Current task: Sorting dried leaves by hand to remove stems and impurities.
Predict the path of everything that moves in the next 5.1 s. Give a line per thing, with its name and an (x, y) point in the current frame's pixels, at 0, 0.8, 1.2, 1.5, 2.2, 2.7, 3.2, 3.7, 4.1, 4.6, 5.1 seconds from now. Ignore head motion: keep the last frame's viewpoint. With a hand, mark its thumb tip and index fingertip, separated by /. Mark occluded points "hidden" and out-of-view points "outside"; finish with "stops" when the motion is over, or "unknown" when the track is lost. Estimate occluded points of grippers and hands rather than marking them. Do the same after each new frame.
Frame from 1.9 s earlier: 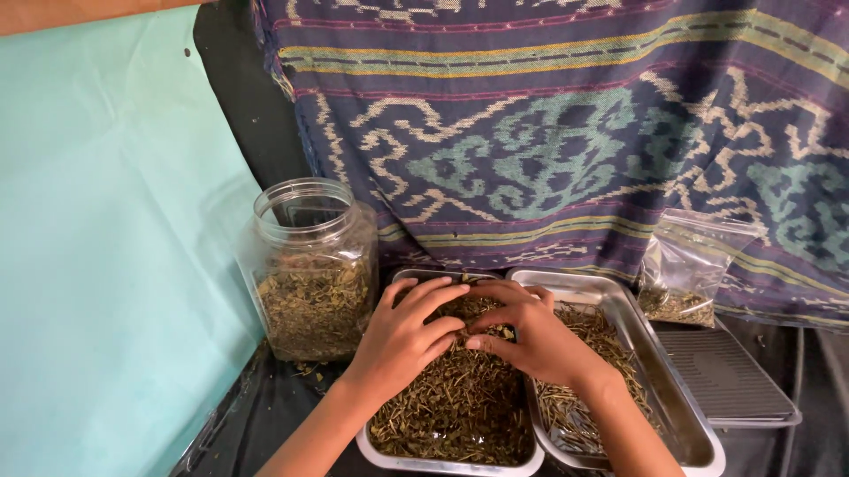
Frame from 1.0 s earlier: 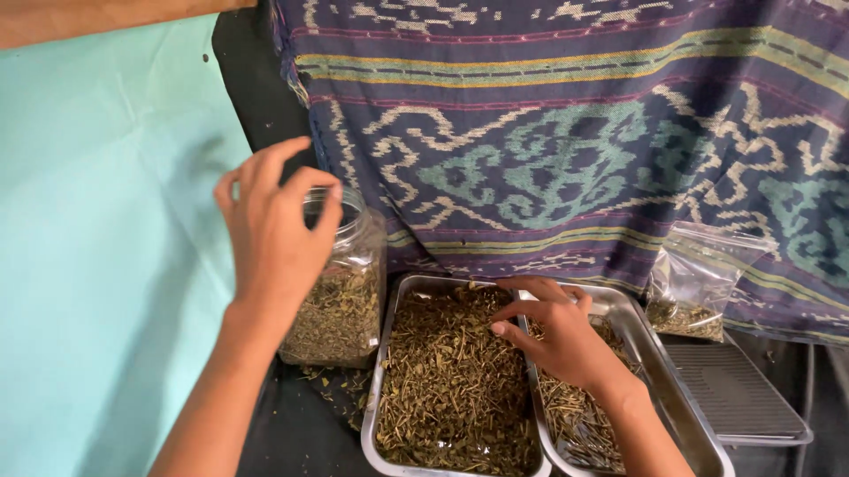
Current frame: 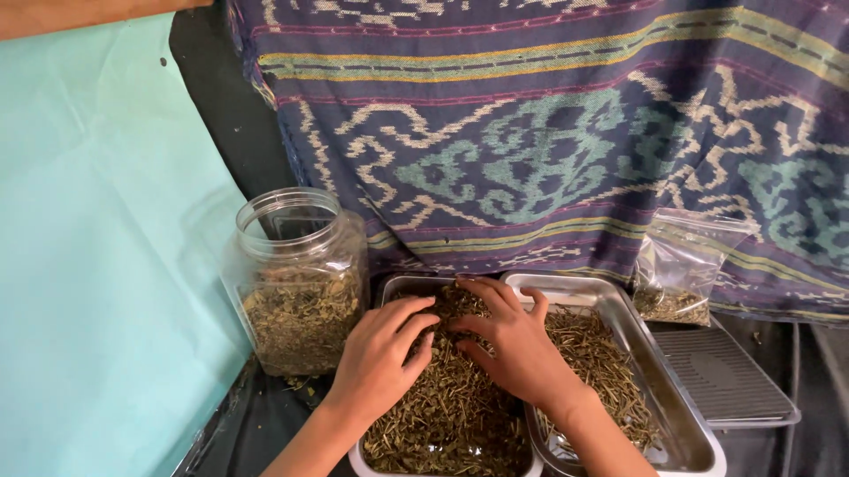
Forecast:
thin dried stem: hidden (455, 327) (544, 314) hidden hidden hidden hidden hidden hidden hidden hidden
small dried leaf piece: hidden hidden hidden hidden hidden (454, 345) (374, 238) hidden hidden hidden hidden
left hand: (431, 337)/(436, 319) (439, 343)/(434, 332) (439, 349)/(438, 337) (440, 348)/(441, 339) (441, 349)/(440, 339) (447, 351)/(448, 340) (362, 225)/(357, 237) (325, 212)/(312, 217) (449, 340)/(448, 328) (438, 336)/(437, 330) (442, 338)/(441, 333)
right hand: (461, 348)/(452, 332) (471, 331)/(471, 318) (561, 327)/(558, 326) (524, 335)/(518, 326) (475, 335)/(477, 334) (457, 348)/(458, 348) (489, 319)/(485, 317) (471, 347)/(478, 340) (475, 343)/(477, 344) (543, 349)/(540, 349) (505, 352)/(504, 350)

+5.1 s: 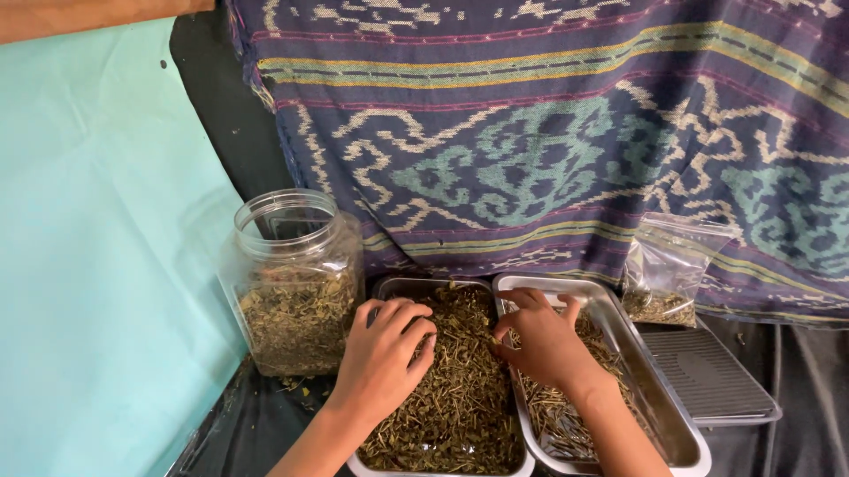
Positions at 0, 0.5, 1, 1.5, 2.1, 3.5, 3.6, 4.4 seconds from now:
small olive dried leaf: hidden (467, 356) (464, 355) (304, 175) hidden hidden hidden hidden
left hand: (433, 337)/(432, 332) (456, 363)/(465, 335) (450, 350)/(457, 347) (295, 169)/(296, 168) (337, 206)/(300, 281) (409, 324)/(422, 306) (409, 325)/(422, 310) (429, 337)/(434, 323)
right hand: (495, 352)/(494, 349) (472, 362)/(469, 352) (467, 364)/(461, 357) (473, 338)/(475, 339) (472, 342)/(476, 346) (429, 379)/(426, 355) (428, 373)/(431, 360) (472, 319)/(464, 316)

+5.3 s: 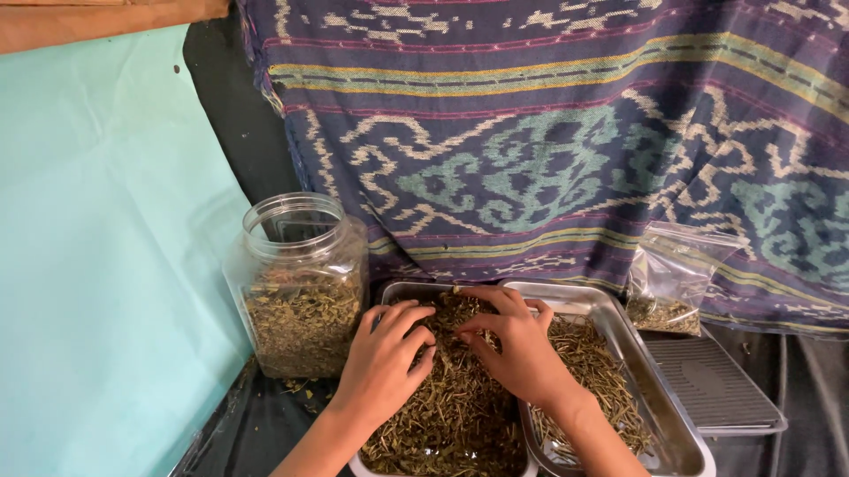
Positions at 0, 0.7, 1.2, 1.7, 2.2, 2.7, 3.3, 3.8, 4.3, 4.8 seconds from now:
left hand: (432, 350)/(429, 347) (430, 349)/(427, 345) (430, 348)/(427, 343) (457, 362)/(450, 348) (442, 345)/(437, 341) (443, 344)/(436, 339) (460, 314)/(453, 310) (453, 331)/(452, 325) (436, 346)/(441, 336) (434, 334)/(441, 324)
right hand: (467, 339)/(459, 340) (498, 337)/(496, 330) (464, 362)/(468, 357) (462, 352)/(463, 350) (460, 341)/(467, 343) (470, 341)/(466, 342) (472, 316)/(465, 313) (457, 328)/(454, 317) (540, 329)/(537, 313) (457, 361)/(456, 355)

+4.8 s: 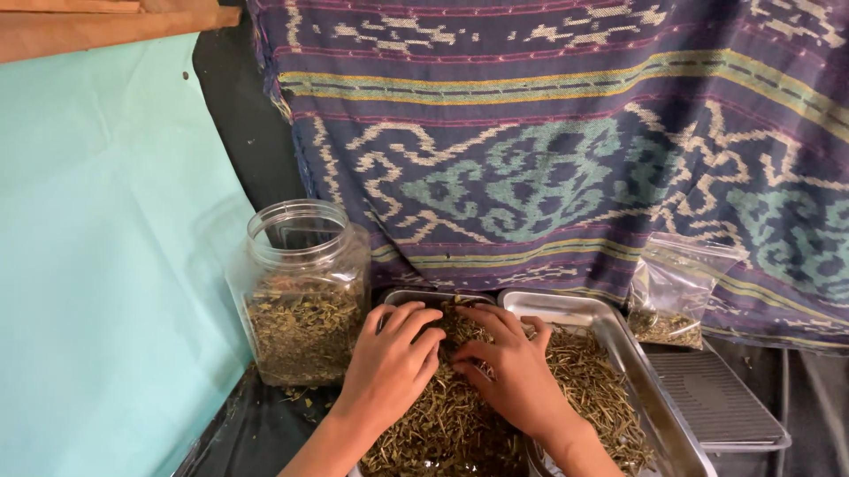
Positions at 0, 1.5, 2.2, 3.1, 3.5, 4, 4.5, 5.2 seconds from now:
left hand: (435, 344)/(442, 334) (311, 218)/(312, 220) (442, 362)/(449, 350) (400, 292)/(393, 281) (321, 239)/(325, 238) (445, 345)/(450, 336) (445, 358)/(444, 347) (428, 349)/(431, 342)
right hand: (458, 372)/(457, 365) (472, 347)/(467, 342) (464, 360)/(460, 352) (475, 336)/(465, 337) (487, 325)/(475, 329) (484, 361)/(475, 356) (479, 343)/(476, 340) (462, 389)/(478, 346)

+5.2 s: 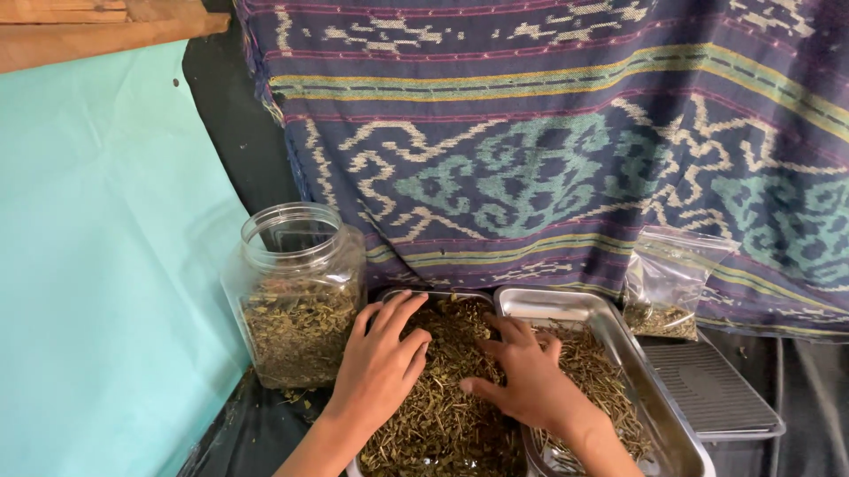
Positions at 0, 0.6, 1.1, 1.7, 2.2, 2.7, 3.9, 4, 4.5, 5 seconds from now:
left hand: (424, 347)/(426, 340) (424, 347)/(425, 340) (424, 349)/(425, 344) (423, 350)/(424, 341) (452, 374)/(466, 351) (451, 368)/(450, 360) (443, 353)/(441, 341) (443, 355)/(444, 345) (437, 353)/(434, 345) (430, 354)/(436, 348)
right hand: (458, 385)/(474, 343) (438, 422)/(452, 358) (447, 373)/(450, 348) (436, 397)/(444, 389) (462, 366)/(465, 366) (457, 370)/(452, 372) (471, 348)/(470, 336) (453, 359)/(452, 352) (486, 344)/(490, 341) (480, 357)/(476, 354)

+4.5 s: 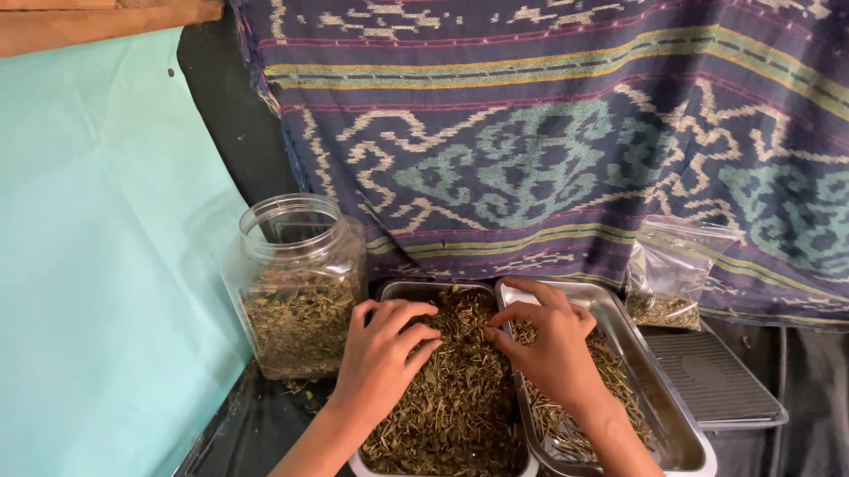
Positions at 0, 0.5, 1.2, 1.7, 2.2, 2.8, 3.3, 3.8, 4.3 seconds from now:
right hand: (487, 334)/(490, 332) (480, 348)/(477, 345) (447, 364)/(448, 355) (453, 358)/(462, 359) (456, 353)/(453, 350) (520, 321)/(520, 311) (486, 360)/(484, 360) (539, 333)/(536, 326) (486, 360)/(485, 360)

